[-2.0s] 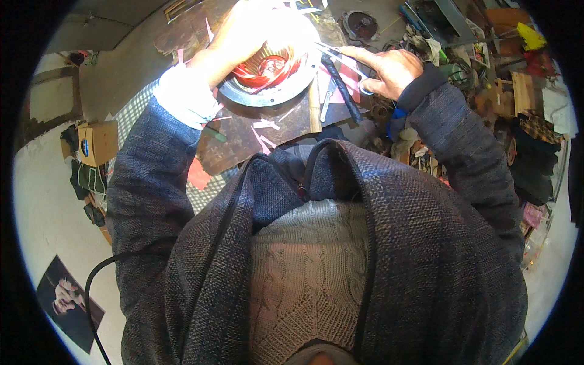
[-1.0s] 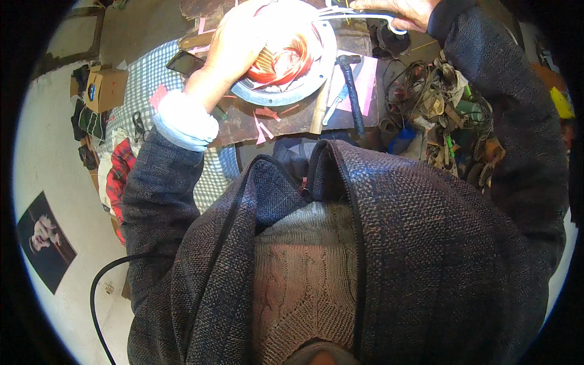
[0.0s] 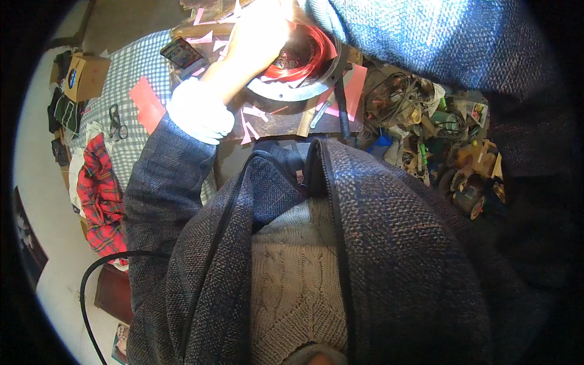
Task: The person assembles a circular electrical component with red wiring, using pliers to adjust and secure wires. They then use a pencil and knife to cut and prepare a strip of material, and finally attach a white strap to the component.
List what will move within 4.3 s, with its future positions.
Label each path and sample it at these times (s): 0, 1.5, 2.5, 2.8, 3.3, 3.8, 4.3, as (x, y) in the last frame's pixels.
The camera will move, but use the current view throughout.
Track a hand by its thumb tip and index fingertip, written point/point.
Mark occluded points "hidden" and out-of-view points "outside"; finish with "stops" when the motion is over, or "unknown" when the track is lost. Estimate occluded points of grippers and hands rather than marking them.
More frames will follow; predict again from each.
round metal motor housing with red copper windings: (294, 49) (285, 61) (293, 67) (293, 66) (288, 59) stops
long metal scissors: hidden (370, 26) (356, 112) (351, 111) (354, 102) (361, 95) (363, 78)
left hand: (296, 12)/outside (258, 27)/(256, 14) (334, 46)/(343, 38) (332, 43)/(341, 36) (307, 30)/(317, 18) (308, 24)/(311, 9) (306, 33)/(314, 18)
right hand: (340, 21)/outside (360, 26)/(342, 21) (360, 155)/(385, 140) (356, 148)/(375, 117) (363, 141)/(371, 104) (369, 124)/(370, 84) (379, 100)/(370, 67)

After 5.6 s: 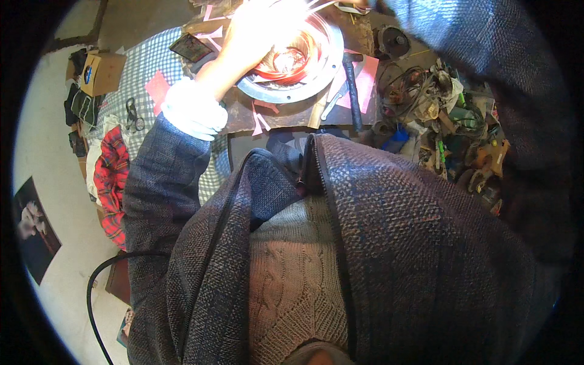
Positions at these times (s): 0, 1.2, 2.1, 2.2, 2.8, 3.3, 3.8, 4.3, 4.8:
round metal motor housing with red copper windings: (289, 53) (272, 58) (279, 57) (280, 57) (275, 56) (255, 59) (270, 59) (273, 60) (272, 52)
long metal scissors: (321, 5) (306, 92) (305, 88) (295, 88) (254, 96) (295, 66) (314, 87) (335, 75) (325, 66)
left hand: (301, 9)/(302, 4) (234, 78)/(241, 58) (232, 82)/(240, 62) (233, 81)/(243, 62) (233, 72)/(249, 58) (207, 25)/outside (251, 104)/(256, 73) (255, 101)/(258, 83) (252, 99)/(259, 77)
right hand: outside (356, 79)/(334, 130) (328, 93)/(336, 116) (320, 98)/(329, 118) (250, 123)/(250, 118) (334, 77)/(320, 119) (340, 78)/(367, 115) (371, 58)/(398, 91) (364, 39)/(395, 82)

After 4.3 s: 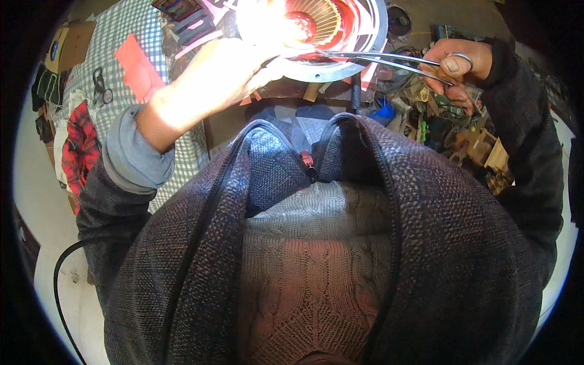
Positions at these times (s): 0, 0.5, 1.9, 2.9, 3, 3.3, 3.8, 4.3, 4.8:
round metal motor housing with red copper windings: (316, 26) (323, 17) (330, 22) (320, 21) (320, 21) (321, 22) (318, 22) (318, 21) (317, 16)
long metal scissors: (383, 60) (384, 51) (331, 69) (438, 49) (424, 38) (414, 9) (401, 4) (397, 37) (448, 37)
left hand: (270, 71)/(275, 49) (271, 69)/(282, 42) (289, 68)/(293, 49) (350, 104)/(348, 74) (362, 102)/(350, 76) (368, 99)/(354, 73) (364, 96)/(354, 71) (352, 86)/(353, 65) (349, 83)/(349, 67)
right hand: (441, 63)/(442, 95) (453, 49)/(445, 88) (345, 85)/(351, 107) (479, 76)/(487, 65) (463, 58)/(479, 45) (458, 20)/(467, 2) (451, 2)/outside (437, 52)/(440, 31) (492, 73)/(489, 65)

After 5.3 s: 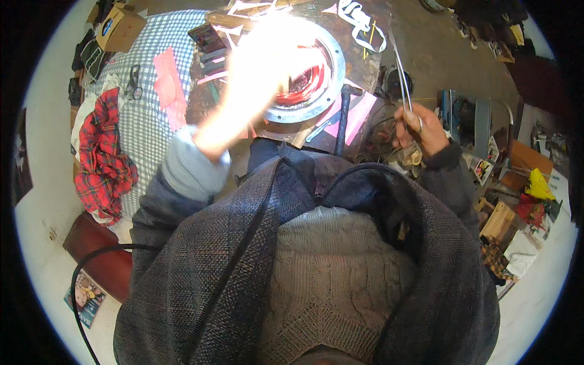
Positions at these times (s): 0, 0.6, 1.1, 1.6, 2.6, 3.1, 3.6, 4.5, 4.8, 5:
long metal scissors: (403, 84) (353, 4) outside (387, 85) (326, 104) (328, 96) (339, 97) (333, 110) (318, 115) (302, 112)
left hand: (289, 63)/(288, 49) (253, 70)/(243, 56) (257, 73)/(247, 58) (299, 31)/(308, 19) (253, 107)/(262, 88) (255, 113)/(269, 91) (257, 110)/(269, 93) (258, 106)/(270, 90) stops
right hand: (406, 109)/(398, 117) (339, 15)/(328, 16) (319, 14)/(311, 15) (365, 81)/(357, 73) (354, 99)/(374, 136) (355, 90)/(379, 120) (373, 106)/(384, 114) (367, 141)/(376, 129) (334, 134)/(355, 147) (312, 124)/(333, 143)

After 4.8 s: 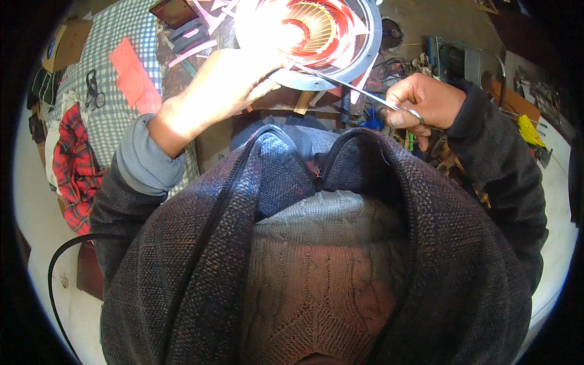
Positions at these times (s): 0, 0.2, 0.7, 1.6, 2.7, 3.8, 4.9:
round metal motor housing with red copper windings: (308, 32) (307, 32) (308, 31) (307, 30) (320, 23) stops
long metal scissors: (356, 89) (336, 87) (329, 90) (412, 1) (425, 49) (382, 63) (324, 75)
left hand: (268, 80)/(277, 63) (269, 80)/(277, 63) (273, 82)/(279, 63) outside outside (285, 67)/(294, 39) (286, 62)/(292, 39)
right hand: (383, 114)/(399, 124) (355, 103)/(373, 121) (337, 110)/(360, 124) (402, 4)/(388, 0) (419, 47)/(390, 32) (430, 61)/(427, 100) (337, 105)/(350, 112)

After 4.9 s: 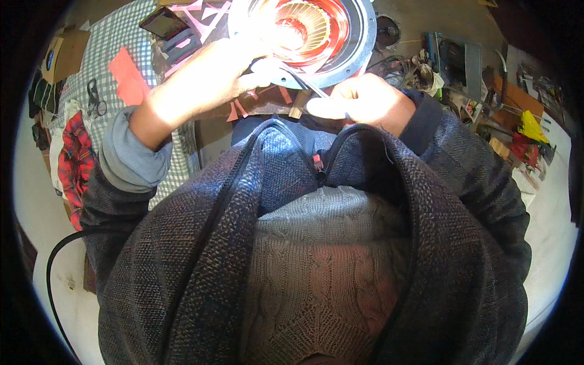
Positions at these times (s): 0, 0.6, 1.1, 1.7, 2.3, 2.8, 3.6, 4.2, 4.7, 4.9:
round metal motor housing with red copper windings: (303, 32) (307, 31) (303, 27) (302, 26) (300, 39) (304, 44) (305, 43) stops
long metal scissors: (306, 84) (332, 75) (455, 25) (444, 36) (433, 46) (345, 97) (346, 83) (283, 92) (300, 94) (457, 105)
left hand: (268, 73)/(273, 49) (260, 31)/(271, 8) (261, 58)/(227, 9) (249, 22)/(241, 15) outside (244, 63)/(238, 48) (250, 71)/(259, 44) (249, 70)/(264, 47) (271, 20)/outside unknown
right hand: (319, 114)/(334, 119) (363, 120)/(354, 109) (476, 50)/(463, 65) outside (442, 61)/(402, 49) (417, 93)/(385, 147) (393, 89)/(385, 116) (292, 105)/(297, 123) (335, 139)/(330, 149) (458, 132)/(419, 118)

